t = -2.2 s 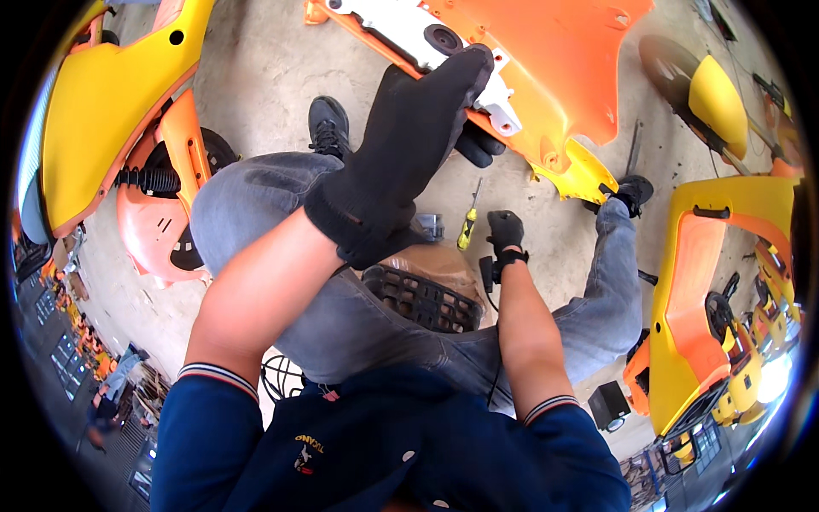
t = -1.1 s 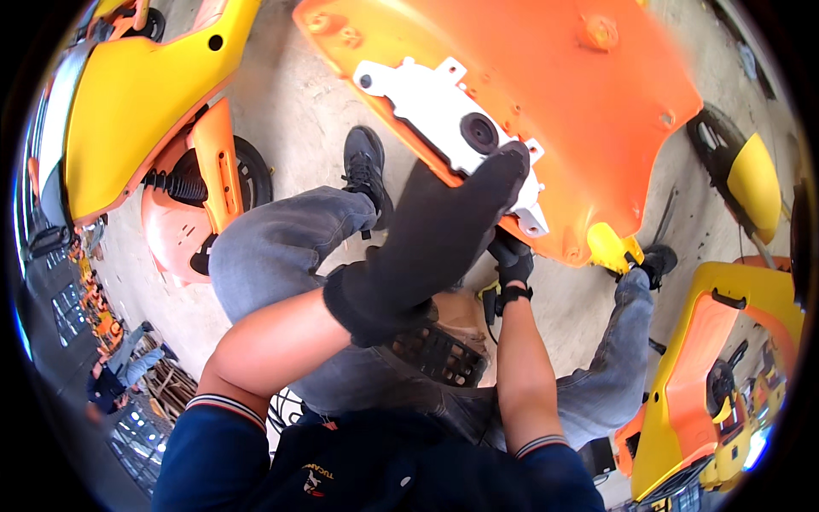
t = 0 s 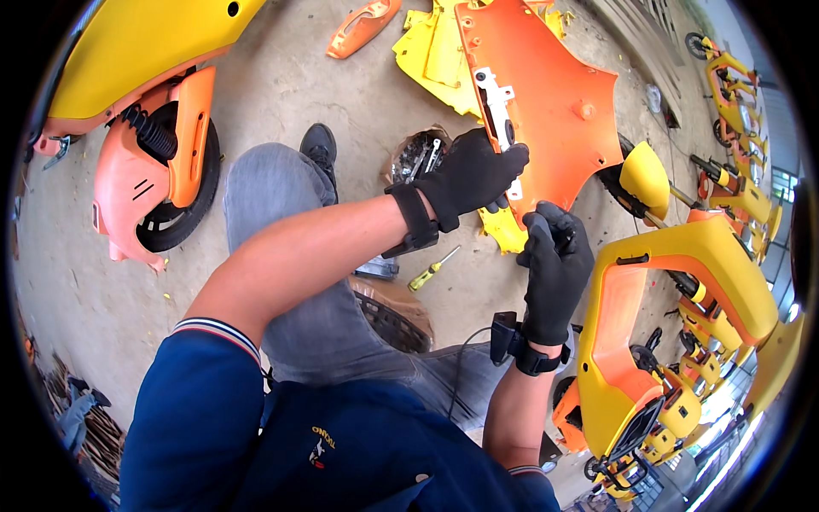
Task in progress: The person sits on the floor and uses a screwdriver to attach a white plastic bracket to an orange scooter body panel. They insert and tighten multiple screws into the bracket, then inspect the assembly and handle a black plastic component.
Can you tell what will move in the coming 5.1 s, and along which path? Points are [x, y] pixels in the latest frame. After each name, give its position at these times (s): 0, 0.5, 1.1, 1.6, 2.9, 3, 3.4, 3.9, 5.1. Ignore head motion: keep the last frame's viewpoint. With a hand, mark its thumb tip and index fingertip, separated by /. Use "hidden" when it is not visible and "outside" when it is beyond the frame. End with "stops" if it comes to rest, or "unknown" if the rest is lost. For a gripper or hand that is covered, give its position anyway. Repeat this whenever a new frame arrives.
orange scooter body panel: [548, 102] [550, 101] [559, 102] [558, 103] [520, 87] [519, 88] [520, 85] [520, 89] [527, 88]
white plastic bracket: [500, 119] [506, 120] [513, 121] [512, 123] [483, 112] [481, 112] [482, 109] [481, 112] [488, 116]
black screwdriver: [561, 238] [547, 224] [539, 218] [539, 221] [537, 231] [537, 227] [528, 221] [521, 217] [515, 217]
left hand: [523, 154]/[515, 165] [526, 158]/[517, 169] [530, 161]/[518, 166] [530, 162]/[519, 168] [515, 139]/[510, 156] [514, 137]/[509, 153] [519, 140]/[512, 149] [515, 141]/[507, 147] [519, 149]/[511, 146]
right hand: [536, 223]/[540, 211] [520, 216]/[538, 197] [519, 212]/[535, 191] [515, 209]/[524, 203] [527, 231]/[536, 211] [524, 228]/[537, 209] [513, 216]/[533, 207] [508, 214]/[528, 202] [505, 213]/[521, 207]

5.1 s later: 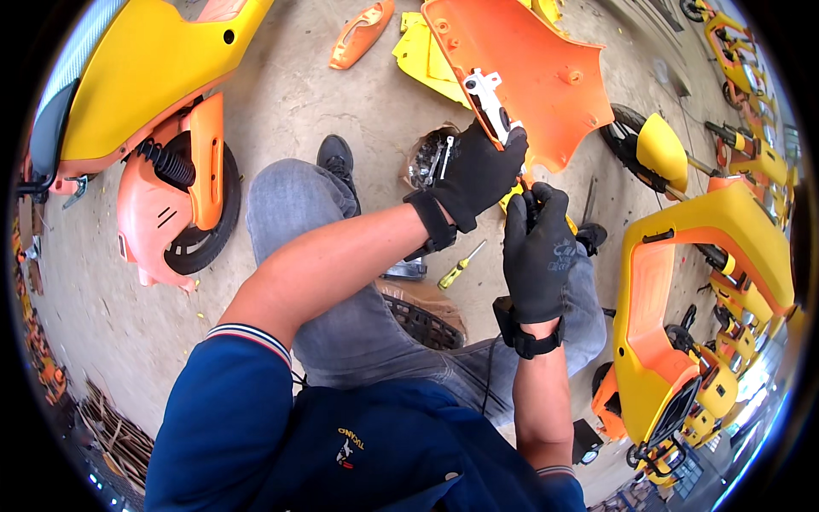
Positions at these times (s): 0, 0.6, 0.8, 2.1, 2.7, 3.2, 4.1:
right hand: [519, 202]/[535, 194] [519, 202]/[533, 193] [518, 199]/[533, 194] [519, 199]/[534, 191] [517, 194]/[534, 192] [507, 197]/[521, 202] [506, 195]/[520, 201]

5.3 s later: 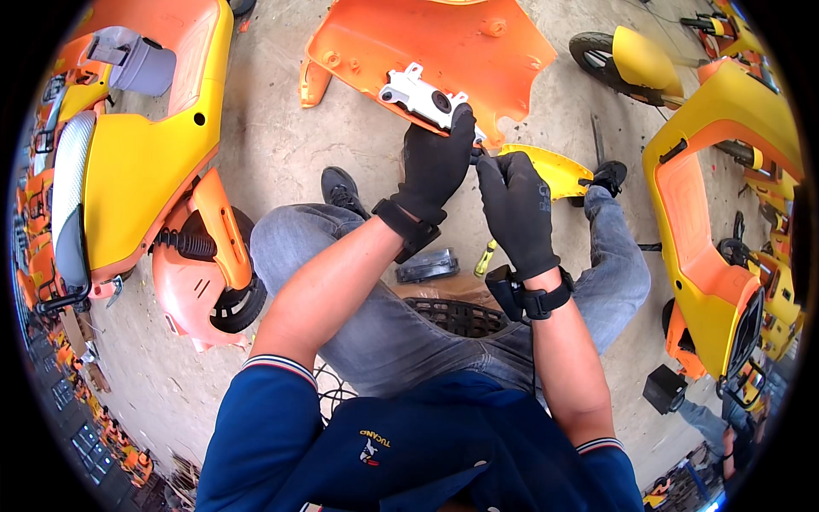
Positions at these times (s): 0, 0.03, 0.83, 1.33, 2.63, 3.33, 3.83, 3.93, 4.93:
right hand: [484, 163]/[495, 176] [485, 163]/[495, 176] [485, 162]/[499, 165] [481, 162]/[493, 166] [480, 165]/[493, 166] [478, 163]/[492, 167] [478, 161]/[489, 164] stops

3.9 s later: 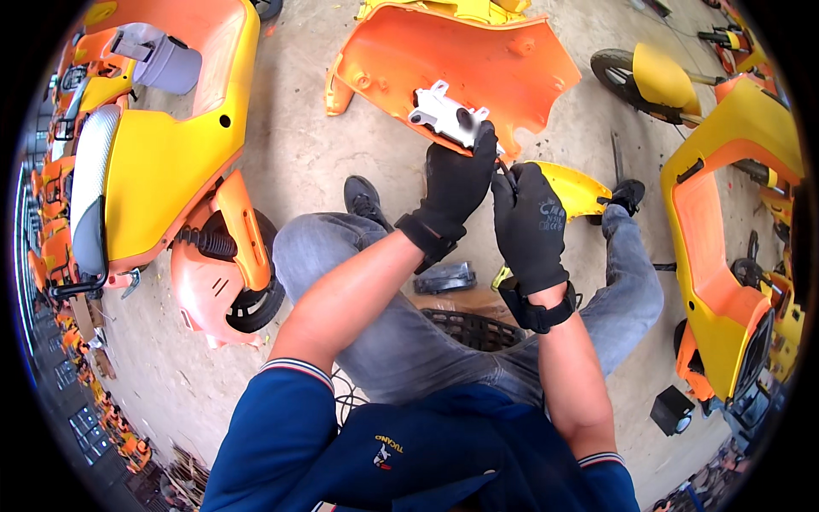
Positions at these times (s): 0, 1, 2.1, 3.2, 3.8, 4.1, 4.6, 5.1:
orange scooter body panel: [458, 64] [458, 63] [459, 62] [507, 87] [508, 100] [479, 97] [471, 117] [475, 126]
white plastic bracket: [450, 116] [450, 115] [444, 113] [471, 121] [480, 142] [458, 138] [456, 151] [461, 157]
black screwdriver: [509, 179] [508, 176] [533, 182] [538, 217] [546, 222] [552, 245] hidden hidden
left hand: [489, 131]/[487, 134] [490, 132]/[487, 135] [486, 125]/[486, 130] [494, 129]/[501, 127] [465, 151]/[471, 118] [447, 124]/[452, 117] [454, 141]/[452, 134] [461, 153]/[455, 149]
right hand: [499, 179]/[511, 182] [496, 175]/[509, 177] [525, 178]/[522, 180] [547, 181]/[548, 185] [551, 187]/[550, 194] [557, 224]/[548, 227] [529, 283]/[535, 285] [521, 293]/[526, 292]

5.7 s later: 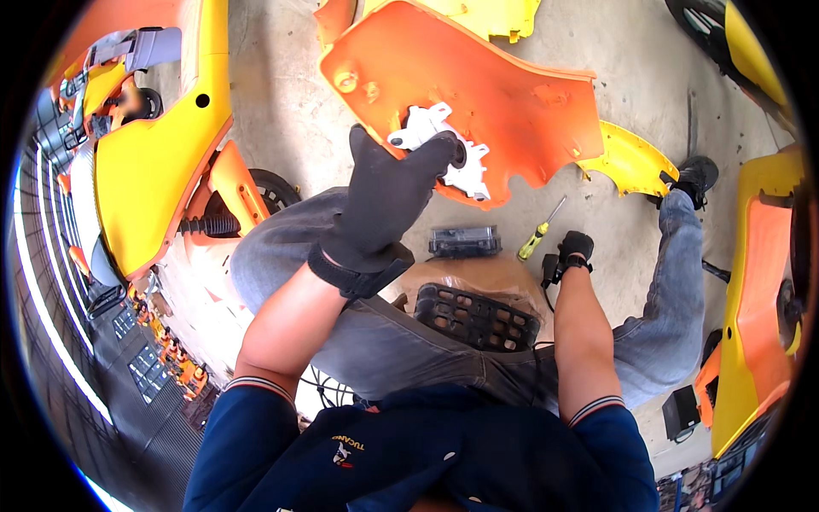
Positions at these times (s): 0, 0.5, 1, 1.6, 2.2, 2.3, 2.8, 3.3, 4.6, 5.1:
orange scooter body panel: [467, 96] [489, 97] [503, 94] [522, 100] [530, 101] [531, 104] [539, 105] [548, 109] [550, 127] [550, 146]
white plastic bracket: [442, 147] [446, 142] [464, 159] [474, 174] [480, 175] [481, 176] [485, 176] [491, 181] [493, 189] [485, 171]
black screwdriver: hidden [634, 205] [543, 182] [546, 171] [554, 181] [552, 184] [559, 178] [564, 185] [560, 197] [572, 223]
left hand: [449, 141]/[451, 131] [456, 141]/[457, 115] [482, 165]/[485, 149] [495, 193]/[506, 157] [499, 200]/[508, 154] [498, 201]/[506, 155] [502, 201]/[508, 149] [506, 204]/[517, 159] [507, 211]/[518, 161] [492, 189]/[499, 130]
right hand: [560, 245]/[566, 244] [617, 185]/[618, 178] [493, 172]/[503, 148] [503, 171]/[514, 136] [508, 171]/[517, 151] [509, 171]/[516, 157] [514, 172]/[519, 150] [524, 181]/[524, 136] [520, 191]/[519, 150] [546, 221]/[549, 195]

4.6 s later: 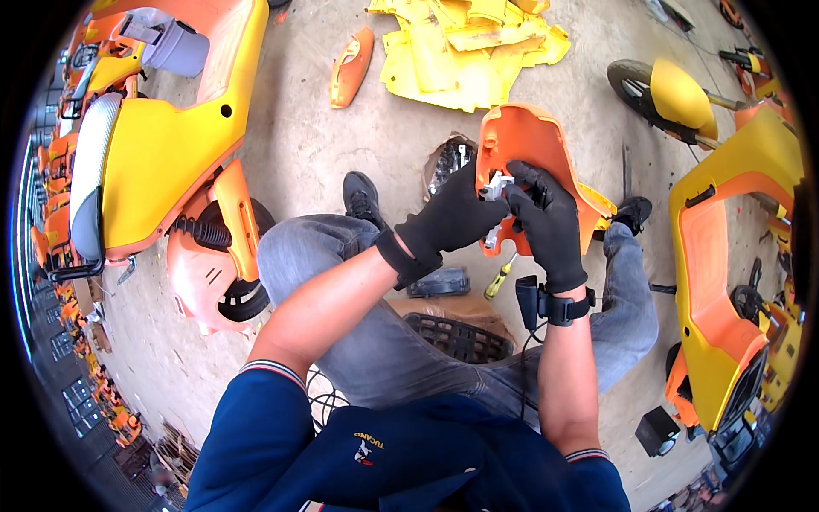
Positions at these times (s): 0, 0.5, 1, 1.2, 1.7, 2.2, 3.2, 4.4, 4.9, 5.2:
white plastic bracket: [495, 192] [488, 183] [489, 175] [488, 175] [488, 174] [484, 166] [486, 168] [486, 164] stops
black screwdriver: [537, 196] [544, 221] [535, 238] [537, 220] [516, 202] [507, 203] [505, 199] [506, 192] stops
left hand: [506, 204]/[510, 175] [494, 193]/[498, 158] [492, 190]/[491, 138] [492, 189]/[492, 139] [499, 183]/[497, 142] [496, 178]/[493, 142] [495, 175]/[495, 157] stops
right hand: [513, 192]/[510, 170] [527, 219]/[526, 206] [523, 243]/[523, 227] [528, 227]/[529, 205] [507, 207]/[512, 195] [505, 214]/[506, 195] [509, 213]/[501, 202] [511, 216]/[514, 199] [509, 213]/[515, 197] [517, 204]/[510, 197]

